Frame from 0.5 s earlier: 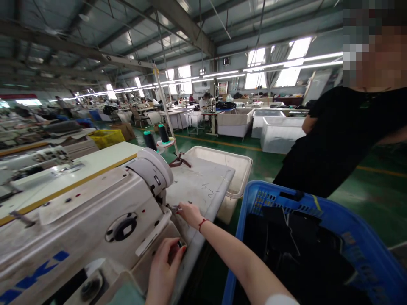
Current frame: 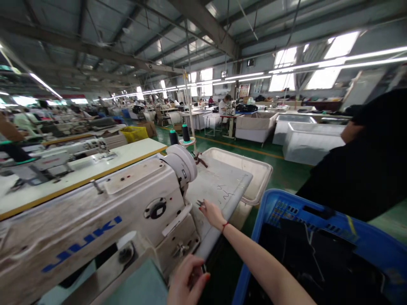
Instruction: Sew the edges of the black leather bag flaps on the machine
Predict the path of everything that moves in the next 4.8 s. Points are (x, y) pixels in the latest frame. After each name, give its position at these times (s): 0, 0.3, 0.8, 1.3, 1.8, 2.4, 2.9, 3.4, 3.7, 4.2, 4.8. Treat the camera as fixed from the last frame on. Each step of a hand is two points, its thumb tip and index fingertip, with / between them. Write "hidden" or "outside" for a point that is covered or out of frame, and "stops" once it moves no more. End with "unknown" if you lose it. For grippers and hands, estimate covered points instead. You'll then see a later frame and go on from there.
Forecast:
small metal bobbin: (203, 269) outside outside hidden hidden outside outside outside outside outside hidden
pink thread snips: (200, 204) (184, 294) outside stops
right hand: (201, 208)/(203, 206) outside/(183, 291) outside unknown

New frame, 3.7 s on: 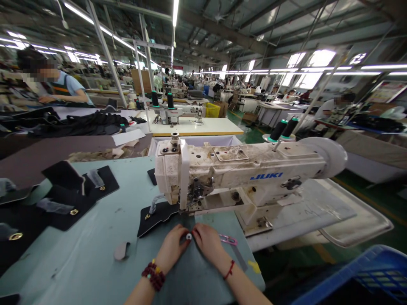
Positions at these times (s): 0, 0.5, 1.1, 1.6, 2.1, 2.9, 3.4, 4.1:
small metal bobbin: (189, 237) (186, 243) (167, 266) (166, 269) (164, 276) (173, 218) (177, 210) hidden
left hand: (188, 240)/(192, 239) (187, 244)/(189, 238) (170, 267)/(170, 263) (169, 272)/(170, 265) (161, 279)/(164, 259) (172, 219)/(172, 215) (177, 214)/(181, 208) (184, 226)/(182, 211)
right hand: (195, 231)/(194, 235) (196, 235)/(194, 239) (173, 253)/(173, 254) (173, 262)/(175, 267) (183, 264)/(180, 267) (199, 275)/(192, 268) (198, 272)/(192, 267) (197, 268)/(194, 265)

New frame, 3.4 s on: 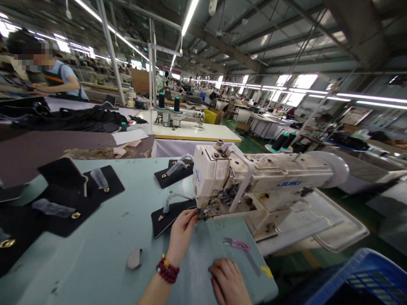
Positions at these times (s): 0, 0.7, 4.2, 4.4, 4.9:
pink thread snips: (237, 245) (237, 245) (230, 243) (227, 240) (196, 231)
black leather bag flap with wrapped handle: (170, 216) (170, 216) (124, 251) (123, 250) (122, 240)
left hand: (198, 218)/(200, 211) (201, 230)/(198, 214) (147, 240)/(164, 228) (148, 239)/(163, 227) (151, 236)/(166, 226)
right hand: (218, 277)/(210, 272) (213, 274)/(210, 271) (240, 242)/(234, 236) (234, 241)/(231, 248) (199, 225)/(195, 231)

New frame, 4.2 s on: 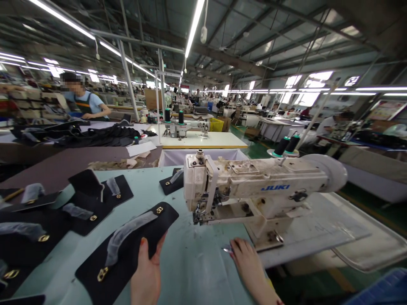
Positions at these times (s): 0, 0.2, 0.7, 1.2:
pink thread snips: (230, 251) (227, 247) (193, 234) (183, 251)
black leather bag flap with wrapped handle: (127, 248) (127, 247) (127, 238) (132, 226)
left hand: (147, 239)/(162, 230) (146, 238)/(162, 228) (150, 236)/(165, 229) (150, 222)/(164, 220)
right hand: (237, 249)/(232, 242) (231, 247)/(228, 254) (191, 228)/(190, 234) (183, 253)/(181, 261)

